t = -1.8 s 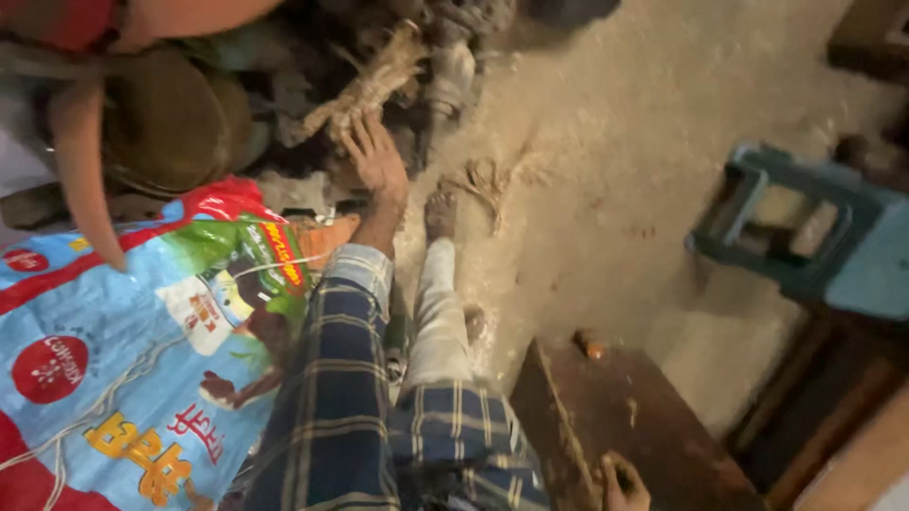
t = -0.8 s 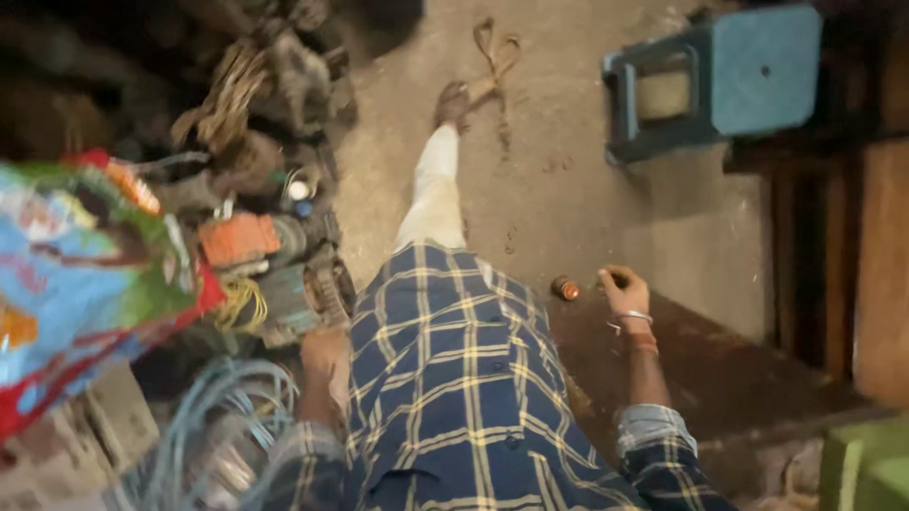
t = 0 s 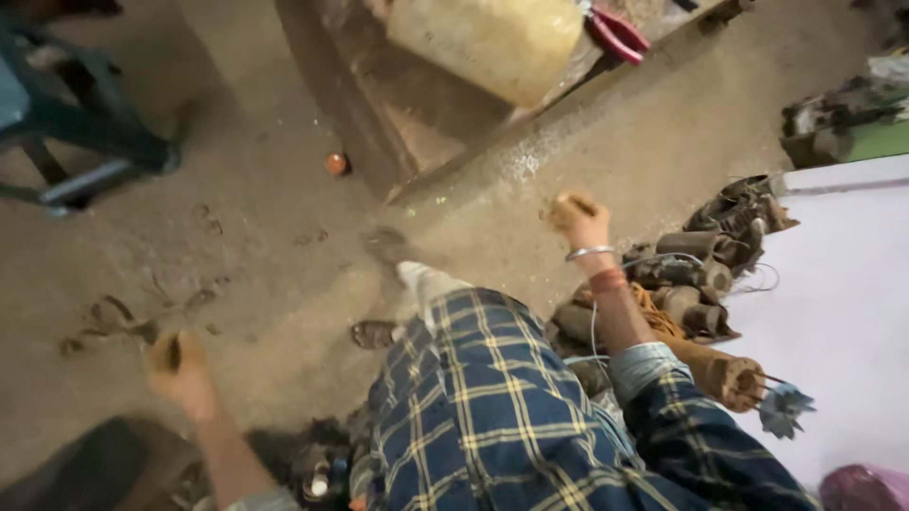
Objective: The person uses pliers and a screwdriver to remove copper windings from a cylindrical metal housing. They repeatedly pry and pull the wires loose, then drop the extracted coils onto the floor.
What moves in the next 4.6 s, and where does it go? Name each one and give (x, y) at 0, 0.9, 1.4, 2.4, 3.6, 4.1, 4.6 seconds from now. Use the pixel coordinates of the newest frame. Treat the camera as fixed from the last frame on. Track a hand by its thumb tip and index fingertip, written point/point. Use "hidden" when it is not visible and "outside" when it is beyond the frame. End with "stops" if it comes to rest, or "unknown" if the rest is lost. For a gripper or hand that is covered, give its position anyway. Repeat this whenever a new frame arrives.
cylindrical metal motor housing with windings: (486, 40) (411, 47) (461, 63) (530, 39) (499, 5) (505, 4) outside
left hand: (185, 316)/(180, 318) (513, 89)/(526, 56) (573, 93)/(605, 53) outside (574, 13)/(571, 16) (601, 32)/outside (589, 5)/outside
right hand: (555, 191)/(552, 189) (489, 141)/(469, 115) (523, 155)/(510, 131) (614, 71)/(611, 64) outside outside outside

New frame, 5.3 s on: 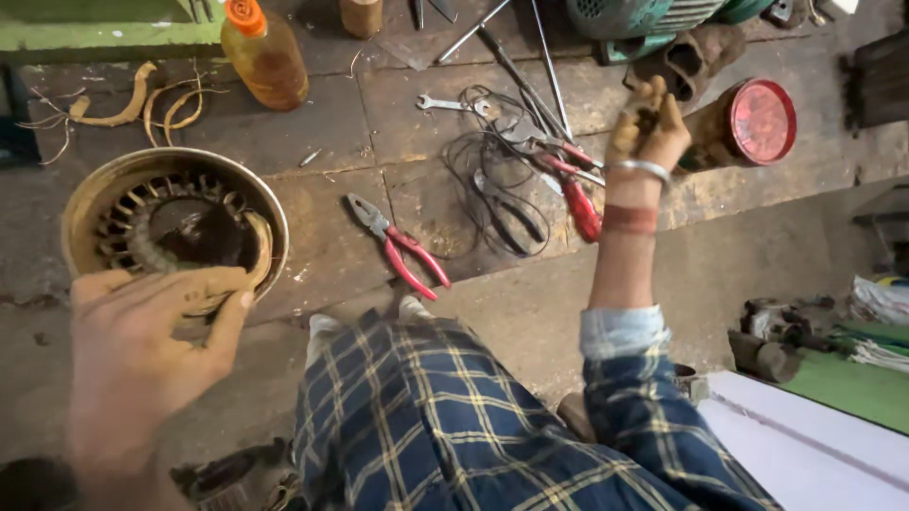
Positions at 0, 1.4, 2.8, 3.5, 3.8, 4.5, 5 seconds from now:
cylindrical metal motor housing with windings: (176, 231) (196, 224) (194, 214) (182, 226) (182, 231) (186, 224) (190, 220)
dark metal cutting pliers: (646, 116) (288, 356) (351, 324) (289, 350) (303, 344) (393, 262) (430, 260)
left hand: (243, 295)/(234, 282) (252, 293)/(247, 277) (260, 274)/(257, 269) (241, 286)/(238, 282) (238, 296)/(237, 293) (257, 295)/(251, 281) (251, 272)/(249, 273)
right hand: (672, 79)/(658, 73) (404, 359)/(298, 350) (402, 386)/(338, 329) (390, 371)/(284, 356) (387, 395)/(316, 368) (394, 299)/(391, 286) (458, 269)/(447, 246)

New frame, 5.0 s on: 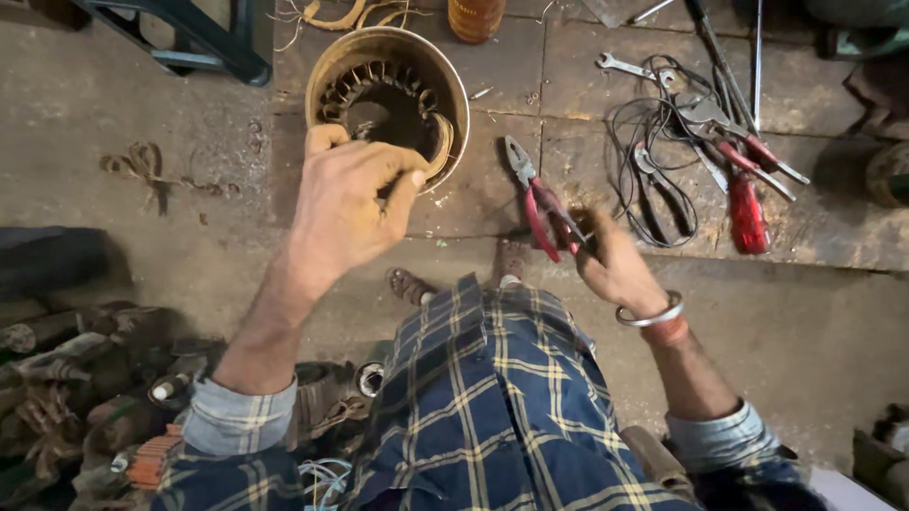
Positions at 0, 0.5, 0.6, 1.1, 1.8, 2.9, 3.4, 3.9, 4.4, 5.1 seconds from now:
cylindrical metal motor housing with windings: (386, 111) (393, 105) (391, 105) (392, 101) (389, 114) (360, 109) (374, 96) (397, 97) (398, 123) (400, 122)
dark metal cutting pliers: (565, 220) (536, 167) (525, 159) (480, 141) (484, 159) (599, 132) (584, 129) stops
long red-handled screwdriver: (737, 168) (737, 168) (737, 168) (737, 168) (737, 168) (737, 168) (732, 177) (802, 226) (708, 227) (670, 177)
left hand: (418, 173)/(417, 173) (429, 195)/(419, 154) (442, 203)/(421, 146) (455, 182)/(427, 142) (455, 199)/(425, 142) (412, 175)/(393, 167) (422, 155)/(408, 152) (449, 176)/(427, 152) (460, 185)/(437, 175) (449, 175)/(443, 175)
right hand: (581, 244)/(577, 218) (553, 193)/(545, 163) (547, 171)/(543, 149) (523, 148)/(520, 126) (515, 209)/(514, 220) (584, 157)/(596, 136) (742, 210)/(763, 200) (840, 277)/(844, 272) (793, 284)/(810, 232) (774, 237)/(736, 178)

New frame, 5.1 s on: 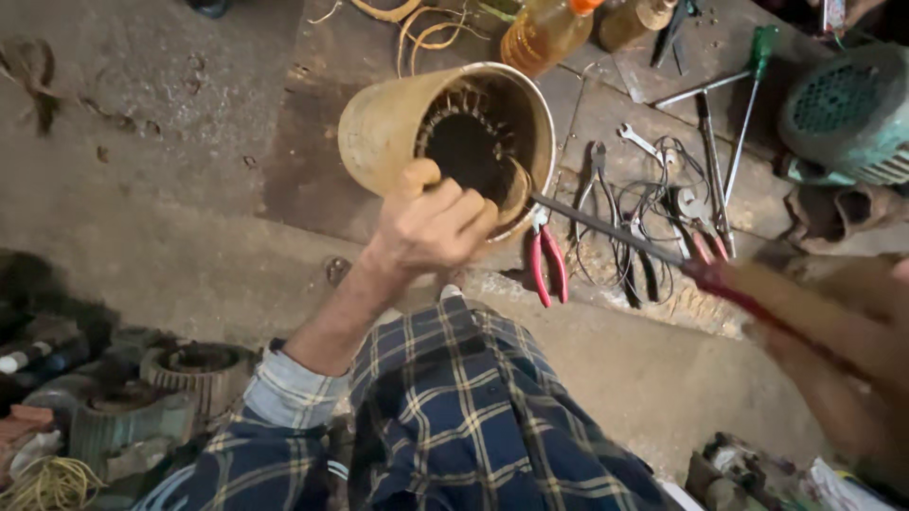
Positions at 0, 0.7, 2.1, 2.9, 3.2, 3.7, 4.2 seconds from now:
cylindrical metal motor housing with windings: (449, 149) (469, 148) (445, 87) (441, 89) (435, 84) (434, 92) (462, 113)
long red-handled screwdriver: (682, 264) (614, 303) (566, 277) (555, 273) (560, 255) (589, 224) (600, 264)
left hand: (486, 214)/(481, 214) (512, 239)/(475, 209) (492, 8)/outside (509, 132)/outside (506, 72)/outside (499, 5)/outside (530, 112)/(451, 39)
right hand: (758, 337)/(739, 282) (683, 381)/(672, 320) (591, 341)/(601, 301) (568, 343)/(588, 293) (571, 324)/(587, 273) (605, 291)/(620, 246) (652, 323)/(669, 289)

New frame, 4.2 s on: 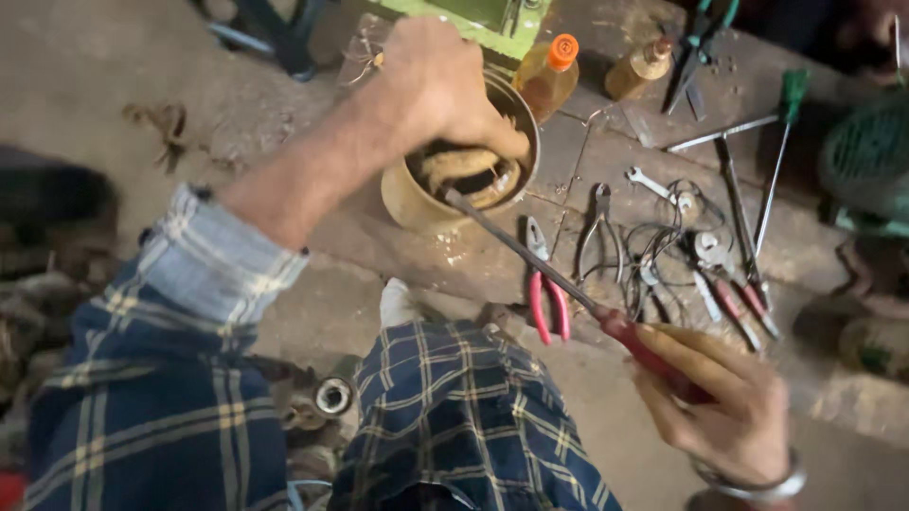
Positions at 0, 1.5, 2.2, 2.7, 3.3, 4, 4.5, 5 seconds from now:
cylindrical metal motor housing with windings: (457, 156) (449, 202) (442, 231) (423, 215) (428, 183) (420, 153) (422, 168) (424, 170)
long red-handled screwdriver: (582, 301) (503, 376) (494, 418) (415, 449) (438, 260) (442, 221) (460, 370) (478, 381)
left hand: (518, 155)/(451, 94) (490, 254)/(510, 191) (365, 272)/(507, 237) (369, 254)/(469, 242) (376, 245)/(480, 166) (379, 222)/(454, 176) (403, 234)/(457, 181) (412, 245)/(472, 181)
right hand: (639, 368)/(653, 332) (566, 456)/(541, 383) outside/(519, 439) outside (548, 357)/(520, 347) (439, 339)/(515, 303) outside (501, 459)/(526, 435)

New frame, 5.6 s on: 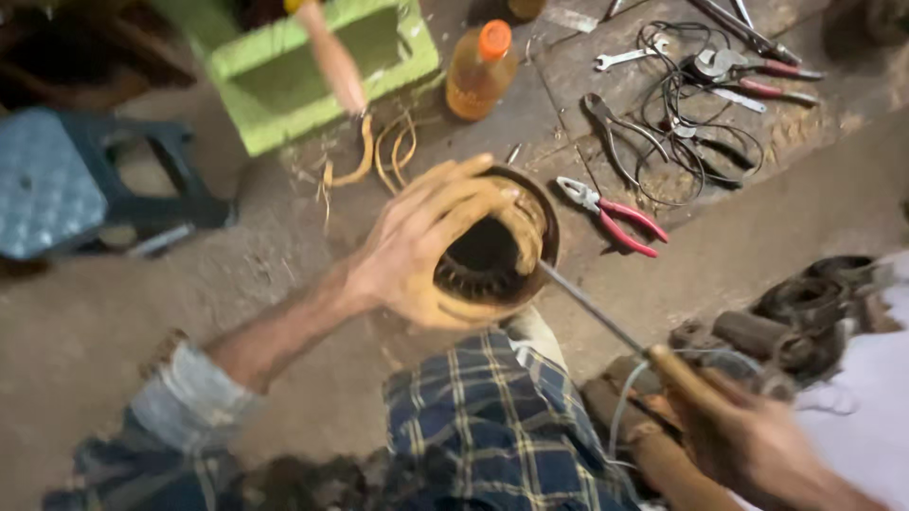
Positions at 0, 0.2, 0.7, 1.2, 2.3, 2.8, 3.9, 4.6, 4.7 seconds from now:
cylindrical metal motor housing with windings: (483, 246) (474, 242) (471, 235) (461, 225) (480, 235) (475, 222) (460, 232) (477, 223) (483, 222)
long red-handled screwdriver: (639, 348) (641, 336) (645, 306) (660, 317) (584, 325) (597, 291) (655, 243) (735, 265) (735, 265)
left hand: (487, 304)/(489, 198) (474, 306)/(472, 190) (481, 331)/(517, 235) (489, 305)/(511, 245) (487, 303)/(482, 193) (507, 235)/(463, 166) (523, 213)/(481, 198) (509, 240)/(484, 241) (516, 245)/(488, 244)
right hand: (660, 405)/(644, 347) (539, 291)/(540, 274) (667, 359)/(669, 310) (724, 373)/(687, 324) (607, 364)/(601, 318) (636, 341)/(636, 301) (657, 266)/(665, 234) (794, 299)/(788, 272) (800, 298)/(795, 268)

